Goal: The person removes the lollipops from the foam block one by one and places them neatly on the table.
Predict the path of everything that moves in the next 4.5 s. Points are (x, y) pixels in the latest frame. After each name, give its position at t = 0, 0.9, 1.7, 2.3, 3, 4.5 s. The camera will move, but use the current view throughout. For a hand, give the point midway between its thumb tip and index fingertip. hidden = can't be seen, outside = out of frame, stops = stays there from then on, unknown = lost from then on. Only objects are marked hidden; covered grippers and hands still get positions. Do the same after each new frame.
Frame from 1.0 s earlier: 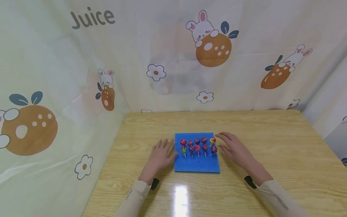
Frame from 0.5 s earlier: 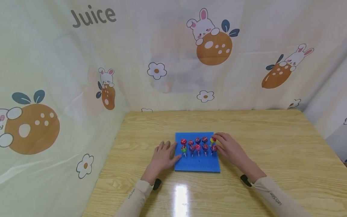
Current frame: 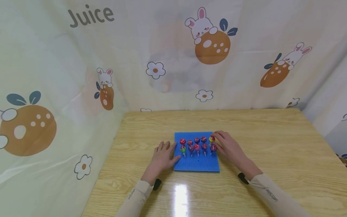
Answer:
yellow lollipop: (212, 139) (211, 138) (214, 134) (222, 143) (222, 146) (217, 146)
right hand: (216, 139) (215, 138) (219, 134) (226, 141) (227, 144) (222, 142)

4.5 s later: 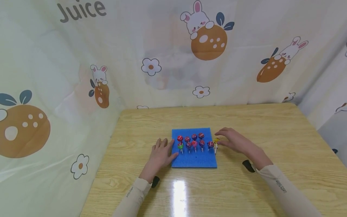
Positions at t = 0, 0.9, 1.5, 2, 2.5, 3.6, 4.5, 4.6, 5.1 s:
purple lollipop: (210, 145) (210, 145) (211, 145) (212, 143) (211, 139) (216, 138) (224, 137) (226, 136) (226, 143)
right hand: (221, 138) (215, 145) (215, 145) (215, 143) (216, 139) (220, 138) (227, 137) (229, 137) (229, 142)

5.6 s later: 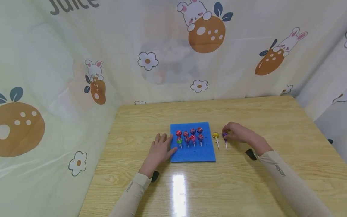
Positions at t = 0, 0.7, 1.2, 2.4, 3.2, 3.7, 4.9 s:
purple lollipop: (200, 130) (200, 130) (200, 130) (200, 130) (203, 125) (210, 128) (229, 131)
right hand: (227, 134) (224, 132) (212, 130) (204, 129) (207, 126) (215, 128) (233, 129)

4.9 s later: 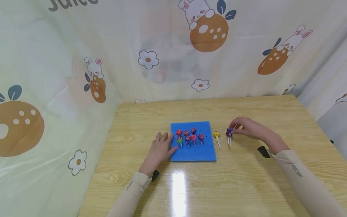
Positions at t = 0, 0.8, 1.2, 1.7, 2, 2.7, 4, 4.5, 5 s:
purple lollipop: (230, 131) (236, 134) (235, 134) (234, 135) (235, 134) (235, 133) hidden (236, 134) (236, 134)
right hand: (234, 130) (240, 133) (239, 133) (238, 134) (237, 133) (236, 132) (223, 131) (210, 135) (206, 137)

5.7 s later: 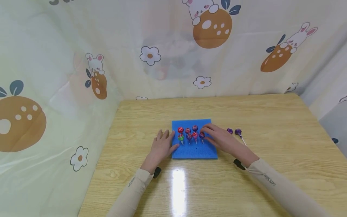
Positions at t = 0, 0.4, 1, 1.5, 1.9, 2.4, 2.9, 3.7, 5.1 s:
purple lollipop: (202, 135) (202, 134) (205, 131) (209, 131) (211, 131) (217, 130) (223, 130) (232, 128) (245, 131)
right hand: (207, 135) (207, 134) (211, 132) (214, 131) (216, 131) (222, 130) (228, 129) (236, 127) (249, 129)

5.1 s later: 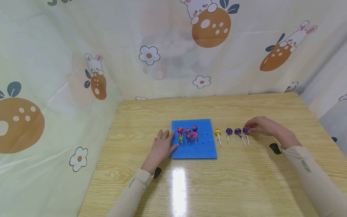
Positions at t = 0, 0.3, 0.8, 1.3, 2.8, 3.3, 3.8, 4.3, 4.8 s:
right hand: (249, 129) (247, 130) (246, 129) (247, 128) (234, 126) (227, 127) (219, 130) (212, 129) (204, 128)

